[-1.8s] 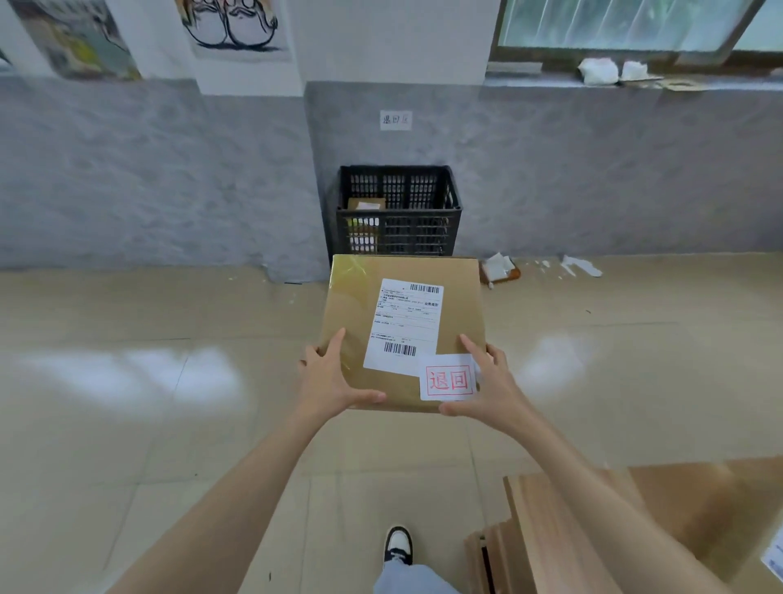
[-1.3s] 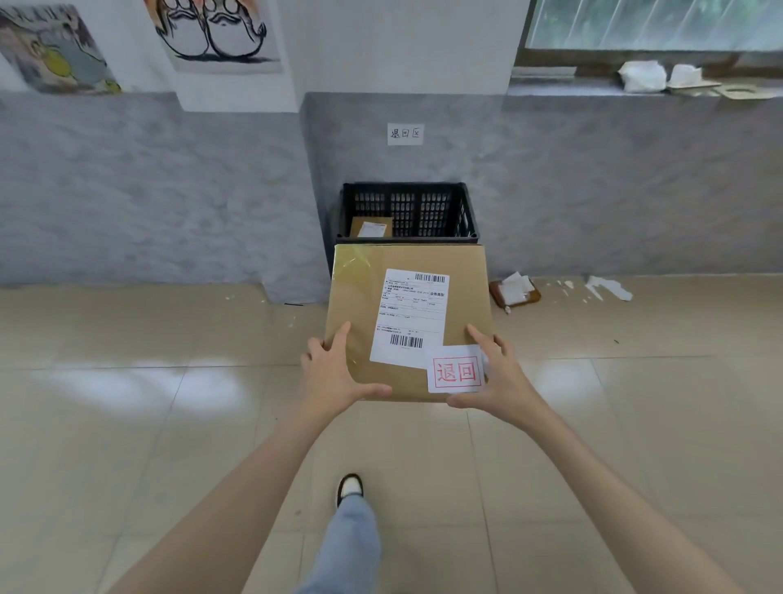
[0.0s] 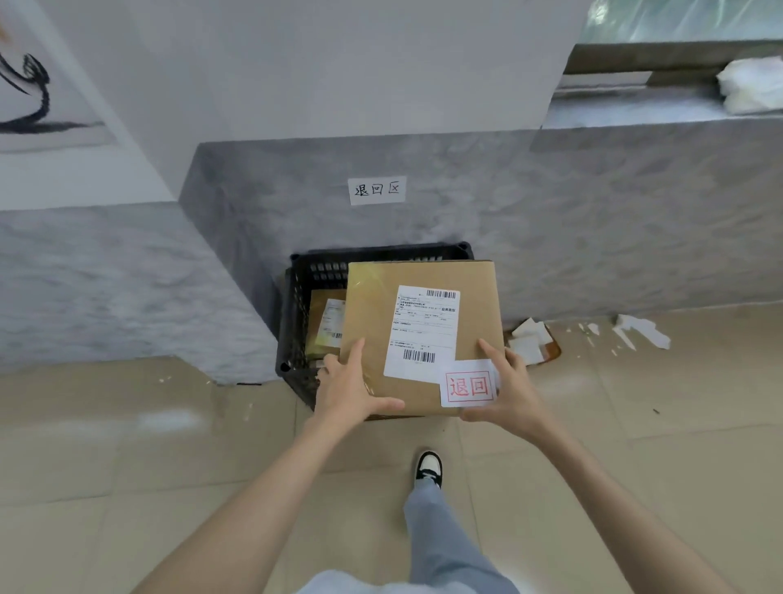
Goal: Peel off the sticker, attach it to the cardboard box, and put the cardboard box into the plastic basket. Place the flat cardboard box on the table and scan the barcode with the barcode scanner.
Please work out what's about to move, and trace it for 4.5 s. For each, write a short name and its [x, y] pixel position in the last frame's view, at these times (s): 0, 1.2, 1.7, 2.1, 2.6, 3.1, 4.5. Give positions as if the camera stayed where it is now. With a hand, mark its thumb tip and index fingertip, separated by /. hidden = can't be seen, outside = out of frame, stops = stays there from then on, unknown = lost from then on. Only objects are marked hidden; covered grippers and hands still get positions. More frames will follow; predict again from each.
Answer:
taped cardboard box with red-print sticker: [422, 337] [420, 298] [413, 317] [414, 317] [418, 303] [418, 303] hidden
left hand: [408, 403]/[359, 335] [403, 346]/[383, 311] [402, 356]/[384, 331] [394, 359]/[384, 333] [418, 334]/[409, 310] [481, 308]/[487, 274] unknown
right hand: [461, 416]/[482, 339] [441, 348]/[456, 306] [439, 358]/[449, 321] [438, 359]/[447, 322] [442, 336]/[453, 301] [520, 329]/[547, 286] unknown

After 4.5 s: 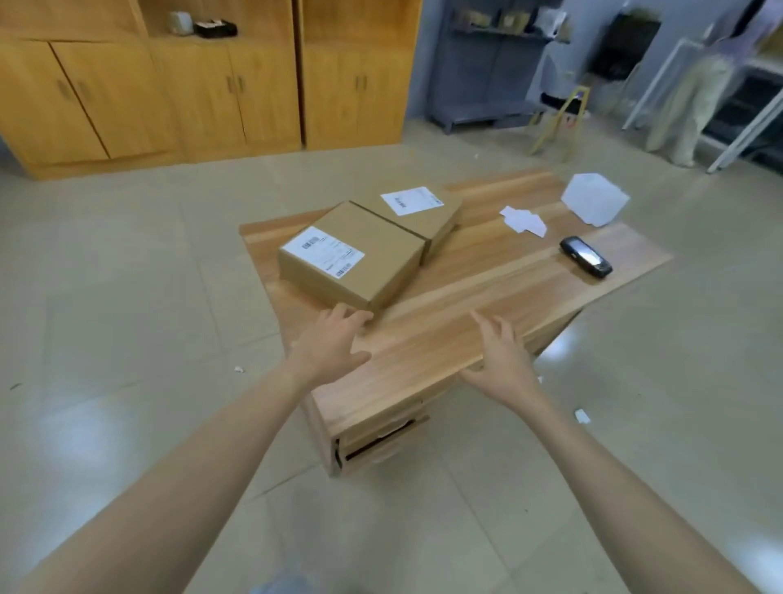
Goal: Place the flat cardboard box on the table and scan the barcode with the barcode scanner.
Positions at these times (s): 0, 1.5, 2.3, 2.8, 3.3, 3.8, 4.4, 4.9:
flat cardboard box with corner label: [351, 254] [365, 255] [372, 281] [381, 273] [403, 240] [530, 246] [522, 254] [522, 255]
left hand: [372, 351]/[373, 310] [347, 265]/[304, 240] [395, 304]/[330, 299] [370, 274]/[304, 264] [412, 241]/[340, 251] [541, 260]/[487, 266] [530, 268]/[484, 274] [526, 270]/[481, 273]
right hand: [457, 371]/[473, 308] [394, 269]/[399, 252] [382, 254]/[362, 226] [404, 280]/[427, 252] [435, 240]/[446, 206] [557, 246]/[554, 210] [553, 255]/[536, 229] [551, 245]/[544, 226]

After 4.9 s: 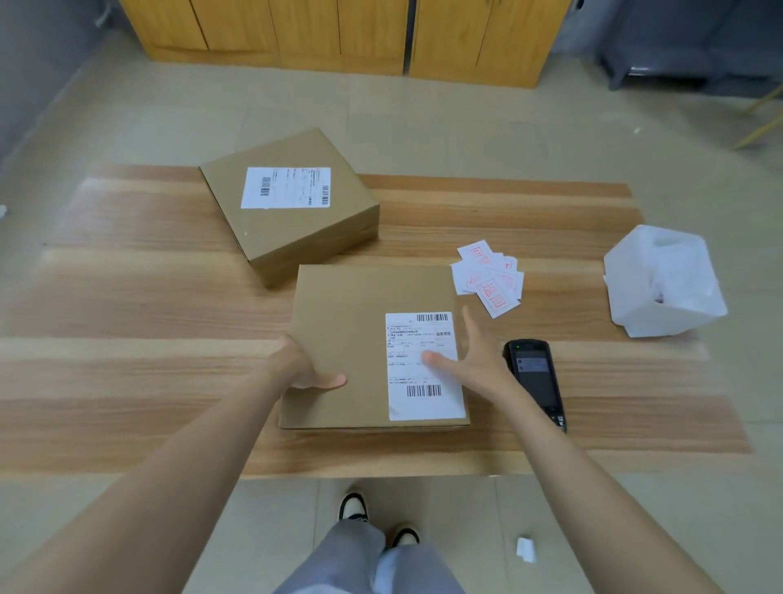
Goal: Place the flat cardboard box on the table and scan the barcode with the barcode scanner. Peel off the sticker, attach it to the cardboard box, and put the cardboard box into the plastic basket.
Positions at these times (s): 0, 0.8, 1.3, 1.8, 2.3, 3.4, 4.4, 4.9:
flat cardboard box with corner label: [376, 347] [379, 351] [377, 369] [378, 382] [375, 368] [393, 333] stops
black handheld barcode scanner: [536, 382] [524, 388] [467, 448] [459, 590] [505, 500] [538, 387] stops
white sticker with red characters: hidden hidden hidden hidden hidden hidden [493, 217] [525, 177]
left hand: [343, 379]/[290, 347] [349, 384]/[298, 370] [351, 417]/[292, 392] [347, 440]/[279, 405] [347, 414]/[289, 386] [370, 350]/[303, 277] [501, 213]/[491, 196] [505, 178]/[517, 182]
right hand: [422, 355]/[467, 308] [503, 407]/[509, 395] [454, 502]/[437, 459] outside/[430, 590] [472, 565]/[484, 490] [515, 345]/[543, 311] [468, 240]/[468, 225] [510, 187]/[496, 197]

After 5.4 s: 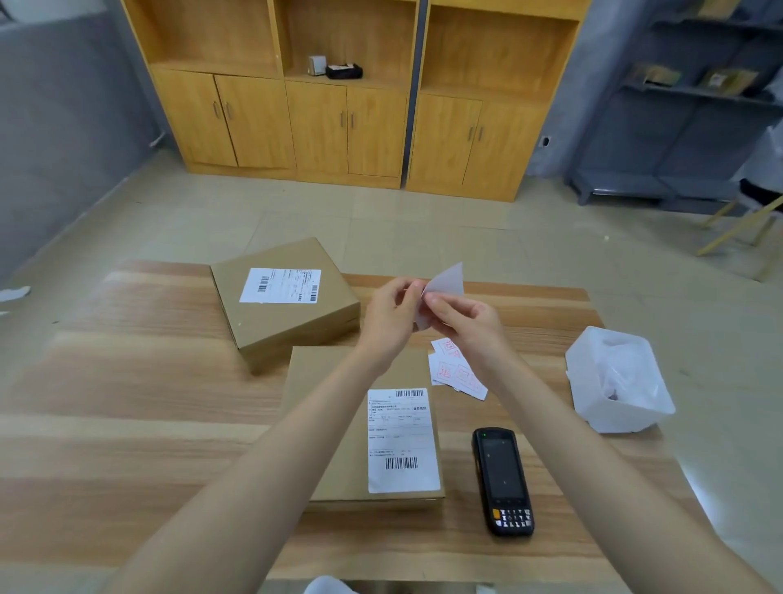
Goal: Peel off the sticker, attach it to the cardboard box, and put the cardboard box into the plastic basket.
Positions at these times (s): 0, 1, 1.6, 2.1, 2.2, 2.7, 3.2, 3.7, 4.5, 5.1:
white sticker with red characters: [443, 291] [439, 288] [494, 308] [524, 352] [526, 355] [475, 365] [412, 415] [342, 464] stops
sticker backing paper: hidden hidden [542, 319] [624, 385] [616, 379] hidden hidden hidden hidden hidden
left hand: [420, 281]/[436, 293] [423, 276]/[436, 288] [463, 297]/[465, 306] [505, 334]/[512, 329] [502, 338]/[518, 337] [465, 324]/[468, 344] [397, 420]/[394, 404] [331, 459]/[325, 453] [330, 468]/[321, 446] [312, 454]/[313, 436]
right hand: [426, 299]/[416, 298] [427, 292]/[418, 297] [570, 327]/[560, 333] [647, 394]/[640, 393] [633, 388]/[646, 386] [480, 351]/[478, 335] [427, 415]/[430, 400] [363, 469]/[361, 451] [353, 468]/[358, 446] [369, 450]/[359, 434]

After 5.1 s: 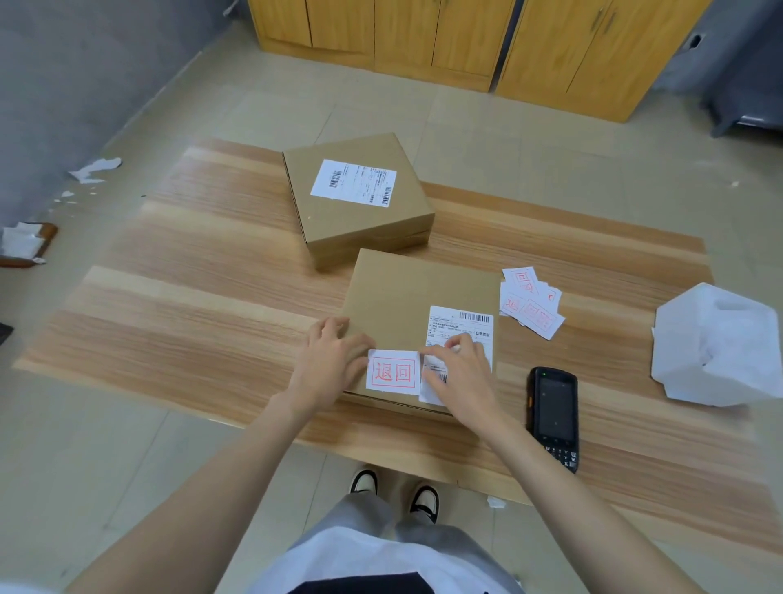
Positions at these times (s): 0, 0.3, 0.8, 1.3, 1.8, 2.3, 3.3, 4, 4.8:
flat cardboard box with corner label: [420, 328] [420, 328] [377, 336] [173, 382] outside outside outside outside outside
white sticker with red characters: [393, 371] [393, 371] [357, 381] [184, 439] outside outside outside outside outside
left hand: [370, 357]/[372, 340] [371, 374]/[362, 333] [323, 397]/[291, 342] [150, 484]/[94, 455] outside outside outside outside outside
right hand: [426, 365]/[417, 348] [424, 368]/[420, 349] [405, 375]/[422, 322] [229, 394]/[236, 320] outside outside outside outside outside

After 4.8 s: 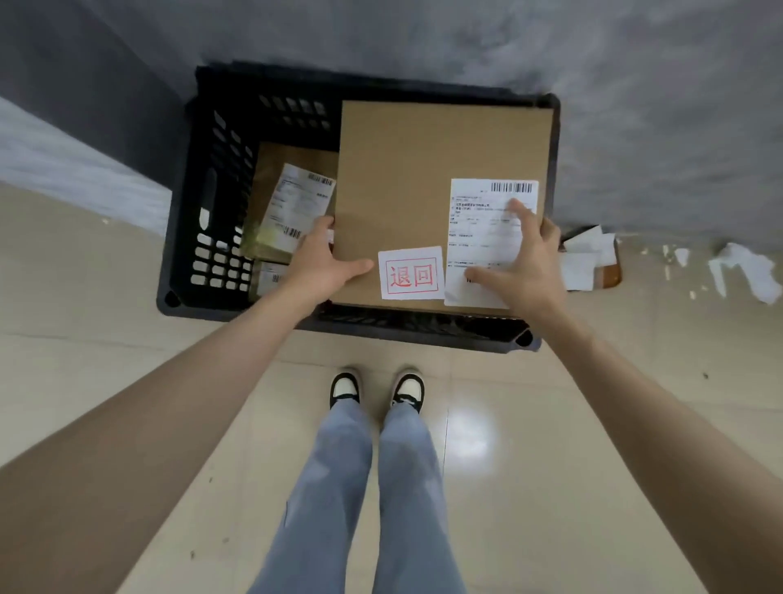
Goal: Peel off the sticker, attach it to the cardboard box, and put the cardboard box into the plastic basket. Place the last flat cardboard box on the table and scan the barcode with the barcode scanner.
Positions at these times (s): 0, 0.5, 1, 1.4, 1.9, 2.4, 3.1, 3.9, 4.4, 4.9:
flat cardboard box with corner label: [440, 206] [433, 215] [433, 212] [426, 216] [426, 216] [426, 216] hidden hidden hidden hidden
left hand: [375, 262]/[333, 217] [377, 261]/[347, 222] [375, 251]/[349, 215] [417, 284]/[403, 238] [545, 516]/[591, 431] outside unknown
right hand: [465, 269]/[511, 199] [448, 265]/[486, 212] [447, 259]/[480, 213] [452, 286]/[498, 228] [548, 514]/[676, 473] outside unknown

